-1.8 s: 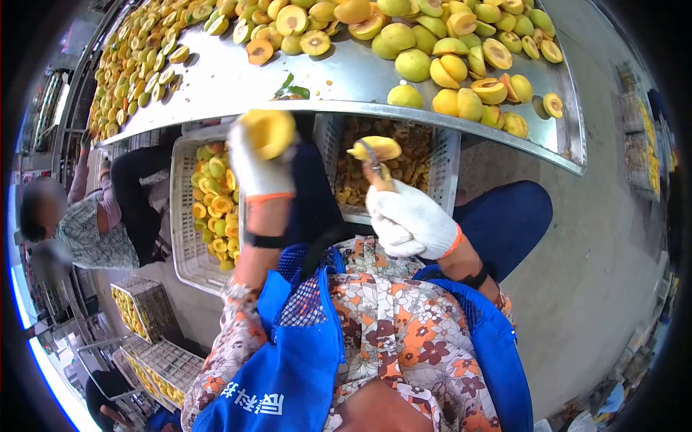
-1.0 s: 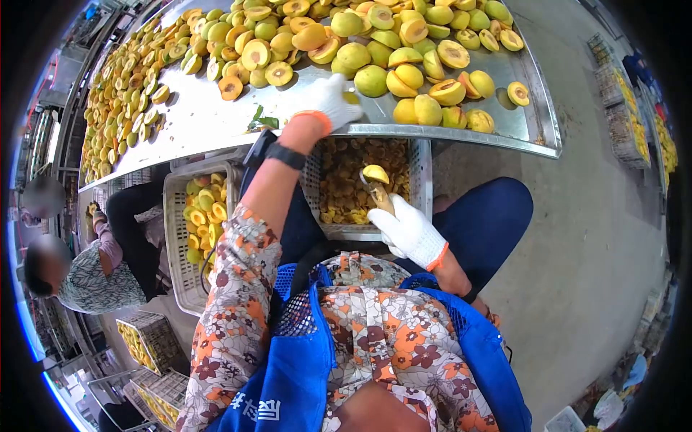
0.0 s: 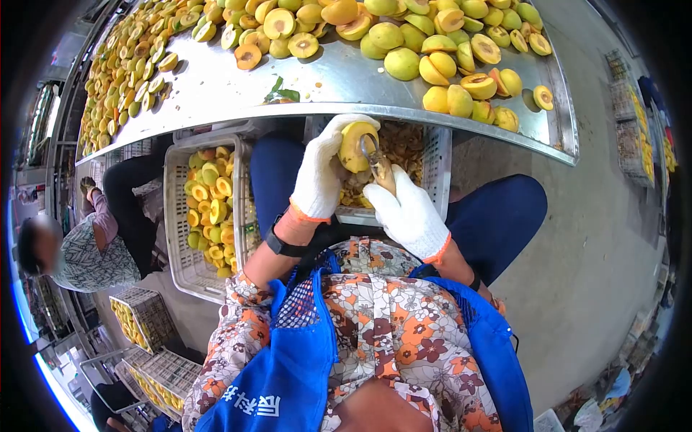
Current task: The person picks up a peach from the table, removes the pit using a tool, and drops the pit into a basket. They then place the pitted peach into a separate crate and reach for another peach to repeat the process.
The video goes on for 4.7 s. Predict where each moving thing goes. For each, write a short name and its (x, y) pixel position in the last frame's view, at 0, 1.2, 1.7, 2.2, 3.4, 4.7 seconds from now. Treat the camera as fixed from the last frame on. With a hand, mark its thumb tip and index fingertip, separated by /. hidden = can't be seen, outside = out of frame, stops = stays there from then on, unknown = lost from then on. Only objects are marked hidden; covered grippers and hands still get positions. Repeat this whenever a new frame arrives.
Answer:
wooden-handled pitting tool: (379, 167) (379, 160) (371, 168) (338, 200) (375, 157) (385, 179)
green-yellow peach half: (358, 145) (388, 138) (376, 144) (310, 157) (320, 114) (364, 142)
left hand: (338, 131)/(368, 123) (352, 104)/(374, 115) (347, 111)/(378, 127) (282, 125)/(321, 134) (329, 110)/(340, 96) (376, 141)/(376, 125)
right hand: (367, 190)/(378, 176) (370, 180)/(369, 185) (374, 186)/(376, 202) (344, 231)/(354, 243) (362, 182)/(378, 160) (377, 192)/(374, 183)

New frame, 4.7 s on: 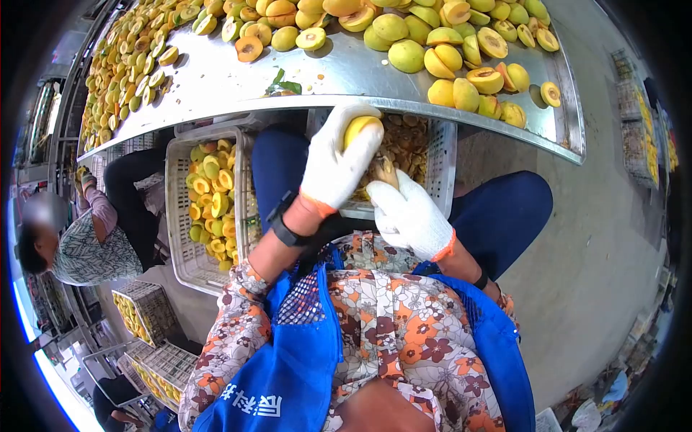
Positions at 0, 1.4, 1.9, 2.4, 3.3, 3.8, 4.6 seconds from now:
wooden-handled pitting tool: (385, 172) (384, 180) (378, 171) (383, 185) (379, 184) (376, 187) (374, 169)
green-yellow peach half: (362, 133) (369, 144) (362, 147) (371, 146) (373, 153) (369, 158) (374, 140)
left hand: (376, 132)/(376, 116) (371, 135)/(377, 132) (339, 130)/(359, 123) (368, 140)/(374, 128) (367, 140)/(376, 137) (368, 148)/(377, 145) (366, 123)/(381, 122)
right hand: (377, 184)/(373, 175) (373, 193)/(369, 193) (369, 191)/(384, 179) (368, 204)/(375, 188) (373, 202)/(370, 204) (372, 206)/(372, 212) (381, 182)/(379, 197)

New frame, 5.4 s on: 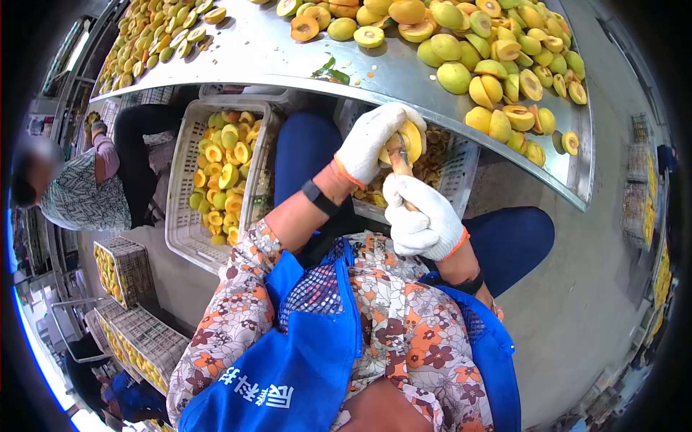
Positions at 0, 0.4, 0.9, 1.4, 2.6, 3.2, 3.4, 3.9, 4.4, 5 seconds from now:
wooden-handled pitting tool: (399, 161) (389, 169) (409, 191) (405, 186) (432, 163) (405, 172) (406, 172) (415, 171) (412, 172) (376, 186)
green-yellow peach half: (403, 143) (386, 138) hidden hidden hidden hidden hidden hidden hidden hidden
small greenish peach half: (369, 37) (369, 37) (369, 37) (377, 34) (385, 138) (404, 141) (406, 141) (418, 142) (414, 141) (336, 115)
left hand: (400, 113)/(421, 130) (356, 108)/(390, 117) (245, 121)/(231, 110) (377, 36)/(361, 25) (375, 109)/(396, 117) (390, 124)/(407, 124) (395, 127)/(410, 124) (413, 124)/(428, 126) (398, 119)/(417, 127) (306, 92)/(339, 95)
right hand: (402, 182)/(402, 198) (393, 192)/(391, 204) (405, 210)/(404, 213) (399, 206)/(403, 207) (421, 186)/(415, 186) (393, 193)/(403, 178) (392, 194)/(399, 181) (402, 189)/(400, 187) (410, 187)/(402, 206) (383, 209)/(383, 225)

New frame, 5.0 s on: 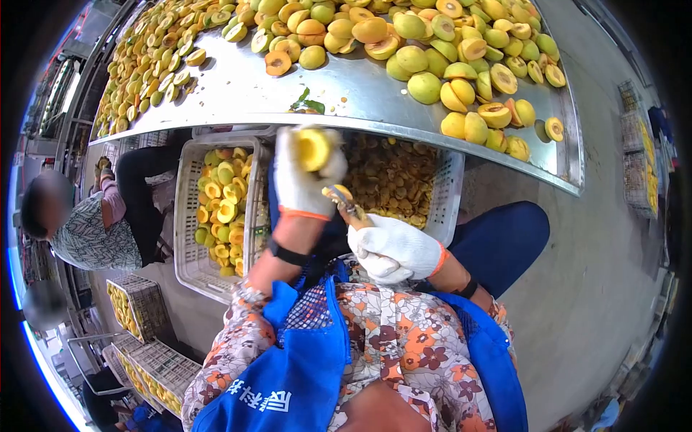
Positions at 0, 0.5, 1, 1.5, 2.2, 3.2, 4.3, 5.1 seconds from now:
wooden-handled pitting tool: (353, 213) (537, 105) (475, 80) (506, 60) (477, 64) (394, 189) (399, 189) (393, 206)
large orange-yellow peach half: hidden hidden hidden hidden (333, 59) (363, 168) (384, 164) (389, 179)
left hand: (280, 131)/(311, 129) (242, 111)/(230, 94) (324, 82)/(324, 55) (376, 30)/(379, 9) (328, 76)/(338, 44) (346, 177)/(348, 119) (372, 174)/(373, 125) (377, 163)/(387, 155)
right hand: (361, 234)/(364, 249) (525, 112)/(537, 115) (478, 90)/(484, 87) (506, 66)/(513, 69) (467, 78)/(476, 74) (384, 212)/(403, 197) (387, 210)/(394, 201) (383, 231)/(379, 225)

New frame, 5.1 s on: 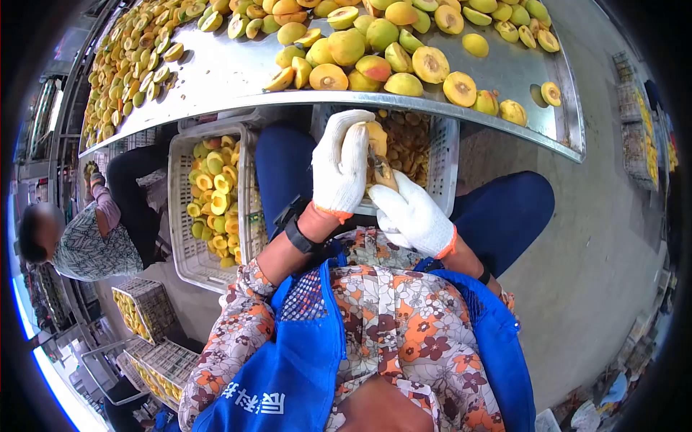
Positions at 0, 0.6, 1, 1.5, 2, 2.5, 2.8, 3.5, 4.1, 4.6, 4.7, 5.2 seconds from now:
wooden-handled pitting tool: (382, 172) (382, 179) (377, 179) (367, 174) (411, 151) (438, 107) (465, 71) (496, 91) (503, 103) (460, 100) (448, 103) (483, 121)
large orange-yellow peach half: (374, 143) (377, 149) (377, 152) (372, 157) hidden hidden hidden hidden hidden hidden hidden hidden
left hand: (359, 127)/(370, 119) (369, 133)/(376, 131) (365, 129)/(375, 129) (357, 127)/(383, 133) (215, 154)/(205, 147) (471, 267)/(477, 223) (476, 235)/(480, 205) (461, 160)/(478, 161) (483, 213)/(501, 197) (482, 242)/(502, 218) (486, 241)/(505, 222) (448, 192)/(458, 180)
right hand: (373, 198)/(370, 193) (376, 193)/(374, 195) (375, 192)/(371, 199) (379, 185)/(375, 207) (409, 167)/(411, 183) (426, 132)/(427, 155) (457, 92)/(445, 121) (490, 97)/(470, 127) (478, 148)/(460, 163) (457, 137)/(429, 181) (445, 137)/(417, 184) (459, 147)/(448, 156)

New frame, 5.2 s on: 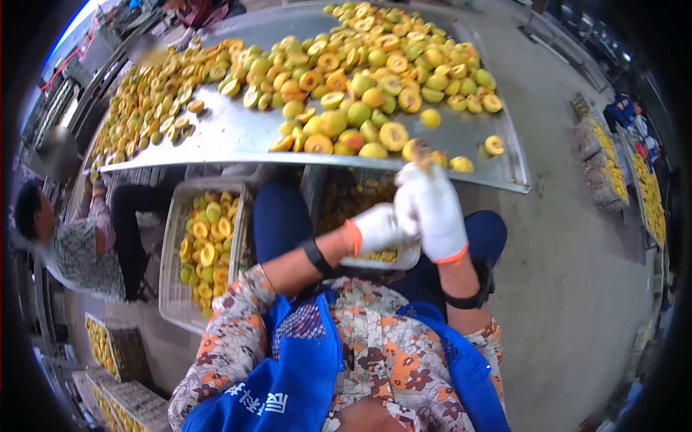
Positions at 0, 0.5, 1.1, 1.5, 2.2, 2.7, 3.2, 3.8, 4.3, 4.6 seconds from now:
wooden-handled pitting tool: (421, 154) (376, 169) (325, 188) (294, 221) (262, 203) (270, 210) (267, 233) (276, 248) (267, 249) (376, 180)
left hand: (412, 228)/(420, 220) (286, 82)/(298, 81) (248, 98)/(255, 90) (245, 100)/(253, 95) (380, 197)/(377, 197) (380, 239)/(378, 236) (384, 246)/(384, 244) (391, 255)/(394, 252) (382, 248)/(386, 241) (335, 223)/(339, 216)
right hand: (407, 172)/(402, 181) (330, 197)/(320, 201) (312, 212)/(310, 210) (282, 238)/(290, 209) (269, 223)/(284, 198) (270, 250)/(283, 221) (277, 269)/(288, 240) (289, 283)/(298, 255) (277, 270)/(284, 252) (372, 204)/(372, 203)

